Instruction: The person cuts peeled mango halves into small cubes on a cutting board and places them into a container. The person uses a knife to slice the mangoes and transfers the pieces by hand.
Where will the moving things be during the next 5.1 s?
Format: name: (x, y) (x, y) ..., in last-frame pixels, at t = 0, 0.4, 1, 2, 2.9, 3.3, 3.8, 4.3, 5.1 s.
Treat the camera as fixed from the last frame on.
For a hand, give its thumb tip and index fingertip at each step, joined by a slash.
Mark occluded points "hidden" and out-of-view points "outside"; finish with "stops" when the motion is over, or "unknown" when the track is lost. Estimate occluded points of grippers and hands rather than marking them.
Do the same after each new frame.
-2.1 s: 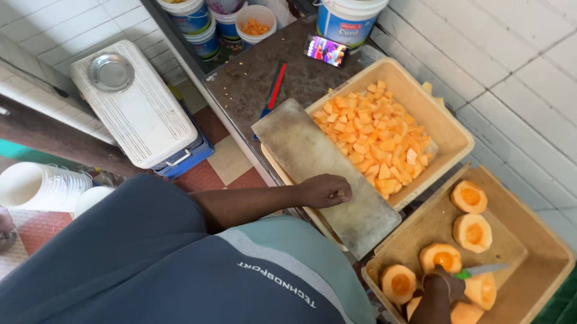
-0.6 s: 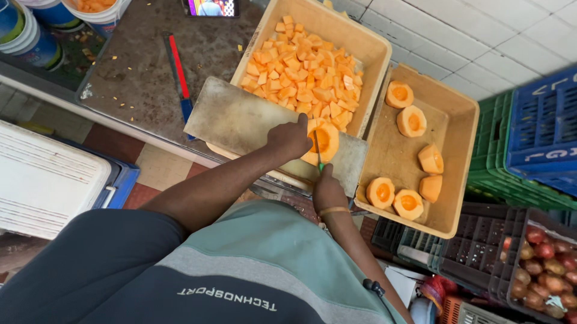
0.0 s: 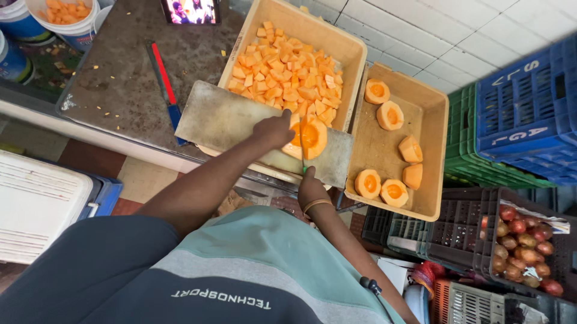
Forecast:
green-handled knife: (303, 155) (300, 148) (294, 144) (326, 169) (298, 148) (298, 152) (292, 148) (279, 149) (294, 137)
peeled orange fruit half: (307, 138) (299, 137) (294, 137) (301, 141) (300, 138) (299, 137) (301, 137) (300, 134) (294, 132)
left hand: (290, 134)/(284, 118) (279, 132)/(273, 124) (274, 131)/(268, 124) (269, 147)/(301, 131) (280, 153)/(273, 129) (277, 151)/(271, 122) (274, 147)/(268, 124) (266, 138)/(265, 126) (269, 145)/(264, 112)
right hand: (309, 183)/(311, 177) (301, 174)/(307, 168) (295, 172)/(300, 168) (317, 197)/(322, 194) (303, 173)/(307, 165) (297, 172)/(301, 165) (290, 169)/(294, 162) (287, 169)/(291, 163) (291, 164)/(294, 158)

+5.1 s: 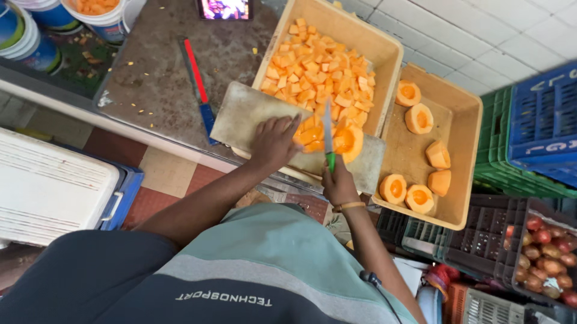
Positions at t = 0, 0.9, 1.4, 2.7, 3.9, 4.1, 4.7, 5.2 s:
green-handled knife: (328, 141) (392, 169) (356, 152) (339, 149) (322, 169) (350, 182) (361, 178) (337, 155)
peeled orange fruit half: (330, 138) (337, 158) (315, 116) (324, 144) (325, 143) (331, 144) stops
left hand: (303, 149)/(300, 115) (330, 158)/(347, 146) (310, 117)/(315, 98) (321, 144)/(310, 134) (318, 145)/(307, 134) (326, 144)/(331, 114) (316, 155)/(341, 133) (318, 146)/(322, 134)
right hand: (324, 169)/(327, 163) (373, 191)/(376, 189) (346, 177)/(348, 176) (337, 172)/(342, 173) (321, 194)/(327, 188) (351, 213)/(353, 201) (354, 199)/(361, 194) (339, 184)/(342, 176)

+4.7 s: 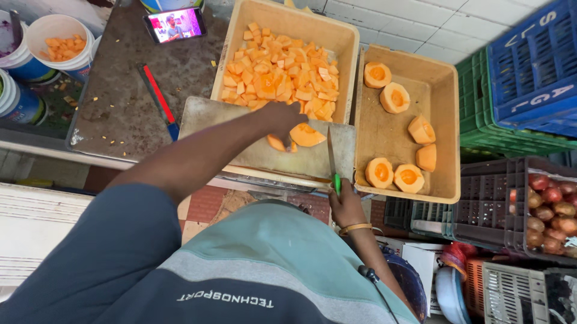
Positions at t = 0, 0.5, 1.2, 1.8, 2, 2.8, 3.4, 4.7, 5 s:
green-handled knife: (333, 164) (310, 144) (300, 147) (320, 132) (318, 112) (302, 141) (298, 143) (403, 172) (410, 168)
peeled orange fruit half: (299, 138) (300, 135) (308, 135) (296, 123) (284, 127) (285, 121) (276, 127) hidden hidden
left hand: (285, 149)/(307, 123) (286, 139)/(288, 127) (286, 137)/(282, 135) (279, 134)/(253, 117) (276, 126)/(253, 107) (286, 148)/(272, 118) (266, 145)/(261, 128) (330, 82)/(320, 52) (328, 72)/(320, 52)
right hand: (329, 186)/(336, 180) (318, 174)/(320, 165) (307, 175)/(312, 168) (328, 136)/(337, 129) (328, 120)/(334, 114) (314, 163)/(315, 157) (311, 169)/(315, 162) (403, 193)/(403, 189) (409, 188)/(410, 185)

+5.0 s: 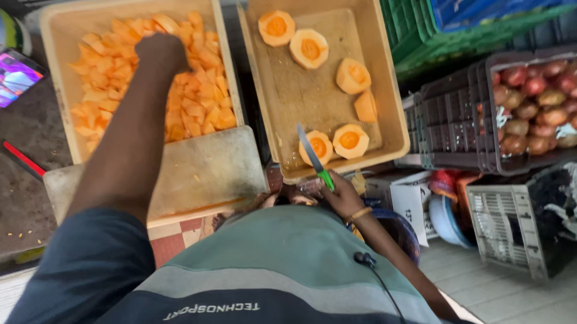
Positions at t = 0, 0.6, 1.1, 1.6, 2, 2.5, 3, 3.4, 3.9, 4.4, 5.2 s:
green-handled knife: (316, 163) (362, 147) (253, 139) (147, 168) (187, 186) (136, 165) (144, 179) (145, 181) (140, 168) (160, 191) (225, 180)
peeled orange fruit half: (316, 148) (311, 147) (181, 158) (172, 154) (169, 155) (162, 146) (162, 157) (161, 157) (157, 163) (153, 167) (174, 156)
left hand: (196, 74)/(178, 50) (306, 145)/(308, 137) (160, 164)/(150, 144) (150, 182)/(124, 173) (135, 183)/(115, 169) (113, 177)/(107, 162) (119, 188)/(102, 177) (116, 187)/(107, 179) (128, 197)/(106, 186) (127, 202)/(114, 203) (150, 138)/(139, 108)
right hand: (320, 188)/(322, 183) (347, 175)/(351, 178) (261, 168)/(262, 165) (175, 195)/(177, 182) (210, 210)/(211, 203) (159, 193)/(165, 182) (164, 203)/(170, 191) (163, 203)/(170, 193) (169, 197)/(176, 185) (181, 208)/(183, 198) (228, 211)/(235, 203)

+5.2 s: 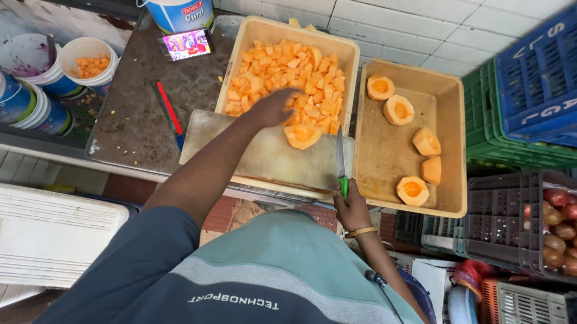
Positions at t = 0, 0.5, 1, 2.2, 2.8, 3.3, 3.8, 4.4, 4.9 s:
green-handled knife: (342, 166) (318, 148) (307, 157) (311, 149) (385, 124) (374, 99) (392, 107) (310, 132) (269, 150)
peeled orange fruit half: (398, 110) (398, 110) (398, 110) (398, 110) (398, 110) (392, 98) (385, 124) (272, 147) (274, 139)
left hand: (294, 114)/(300, 91) (290, 142)/(280, 132) (291, 153)/(278, 133) (280, 142)/(277, 140) (286, 147)/(286, 139) (290, 139)/(288, 136) (287, 144)/(286, 141) (260, 147)/(246, 133) (258, 142)/(242, 129)
right hand: (334, 191)/(339, 188) (320, 177)/(327, 171) (311, 181)/(316, 176) (324, 152)/(331, 144) (383, 141)/(391, 144) (380, 113)/(391, 107) (378, 130)/(392, 132) (309, 156)/(309, 156) (278, 167)/(283, 162)

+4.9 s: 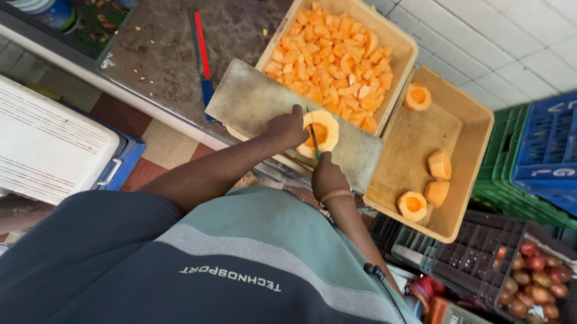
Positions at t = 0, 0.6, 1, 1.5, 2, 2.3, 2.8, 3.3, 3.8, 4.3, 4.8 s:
green-handled knife: (316, 146) (323, 171) (316, 150) (304, 145) (305, 133) (297, 135) (296, 131) (292, 141) (322, 155) (291, 118) (290, 117)
left hand: (307, 134)/(294, 115) (291, 116)/(294, 103) (284, 119)/(282, 107) (283, 133)/(283, 106) (276, 134)/(278, 123) (272, 136)/(272, 128) (268, 137)/(273, 132) (271, 140)/(275, 130) (288, 136)/(294, 125) (276, 120)/(265, 88) (272, 130)/(273, 95)
right hand: (320, 166)/(325, 161) (320, 196)/(326, 190) (316, 173)/(324, 170) (305, 169)/(310, 163) (300, 167)/(305, 160) (296, 166)/(302, 159) (294, 167)/(298, 162) (292, 167)/(298, 159) (313, 182)/(319, 175) (286, 150)/(296, 141) (289, 150)/(297, 142)

